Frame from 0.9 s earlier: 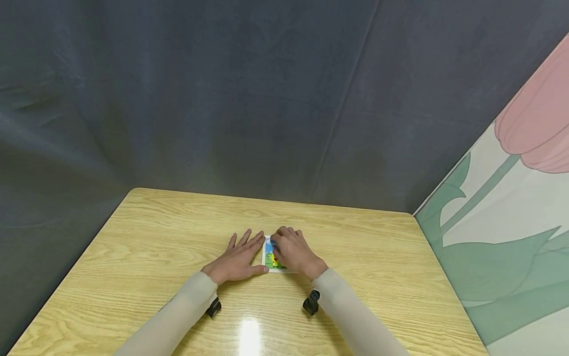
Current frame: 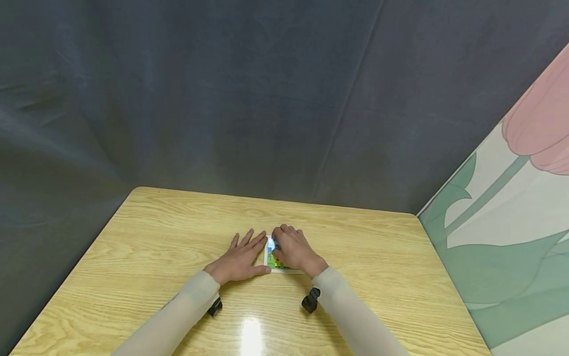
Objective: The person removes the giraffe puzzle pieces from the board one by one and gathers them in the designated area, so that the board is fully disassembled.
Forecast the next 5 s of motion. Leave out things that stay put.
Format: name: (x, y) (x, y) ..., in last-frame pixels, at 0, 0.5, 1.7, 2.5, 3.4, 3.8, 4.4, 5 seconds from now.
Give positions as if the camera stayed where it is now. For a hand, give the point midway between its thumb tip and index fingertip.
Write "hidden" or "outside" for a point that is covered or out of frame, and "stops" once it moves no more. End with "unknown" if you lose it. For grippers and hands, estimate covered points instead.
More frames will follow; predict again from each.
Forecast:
blue puzzle piece with white cloud: (271, 243) (274, 242) (275, 243) (287, 240) (313, 240) (316, 241) stops
right hand: (279, 245) (279, 241) (279, 237) (294, 235) (321, 236) (325, 238) stops

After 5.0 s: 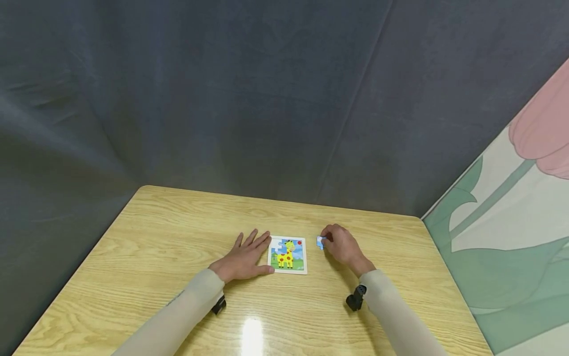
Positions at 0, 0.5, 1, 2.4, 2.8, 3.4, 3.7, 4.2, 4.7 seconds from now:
right hand: (329, 240) (329, 242) (317, 240) (294, 247) stops

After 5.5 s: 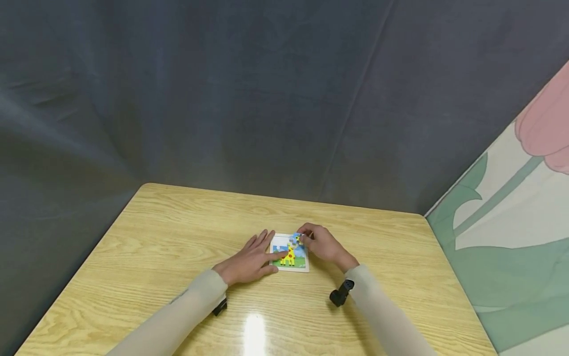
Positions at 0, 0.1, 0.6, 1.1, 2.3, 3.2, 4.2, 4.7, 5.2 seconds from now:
puzzle piece with giraffe head: (296, 239) (299, 238) (318, 236) (330, 238) (337, 242) (337, 241) (338, 241) hidden hidden
right hand: (305, 237) (308, 236) (326, 234) (338, 236) (347, 241) (347, 241) (345, 236) (326, 237) (312, 243)

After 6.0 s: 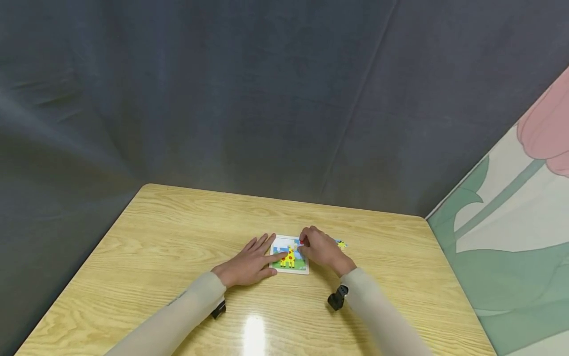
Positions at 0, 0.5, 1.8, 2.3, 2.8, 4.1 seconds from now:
blue puzzle piece with red sun: (300, 244) (301, 243) (300, 245) (303, 244) (316, 243) (352, 242)
right hand: (306, 246) (306, 245) (306, 243) (309, 241) (322, 241) (358, 240)

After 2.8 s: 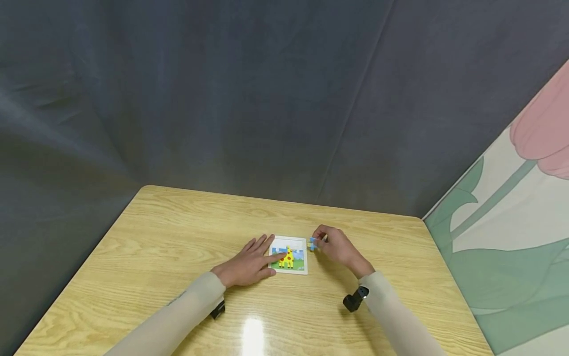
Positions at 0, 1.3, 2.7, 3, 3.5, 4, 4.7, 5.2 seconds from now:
blue puzzle piece with red sun: (314, 243) (350, 242) (354, 247) stops
right hand: (320, 241) (355, 240) (361, 245) (360, 246) (360, 248) (357, 243) (320, 245) (299, 249)

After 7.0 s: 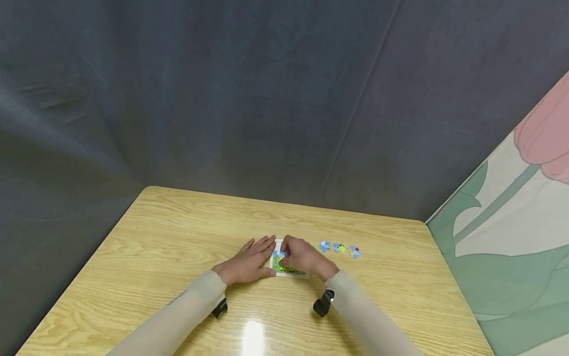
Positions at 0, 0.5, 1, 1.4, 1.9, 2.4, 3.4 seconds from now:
blue and green puzzle piece: (278, 255) (279, 253) (279, 254) (278, 253) (278, 253) (281, 251) (290, 253)
right hand: (287, 259) (287, 255) (287, 255) (287, 253) (288, 252) (291, 250) (301, 252)

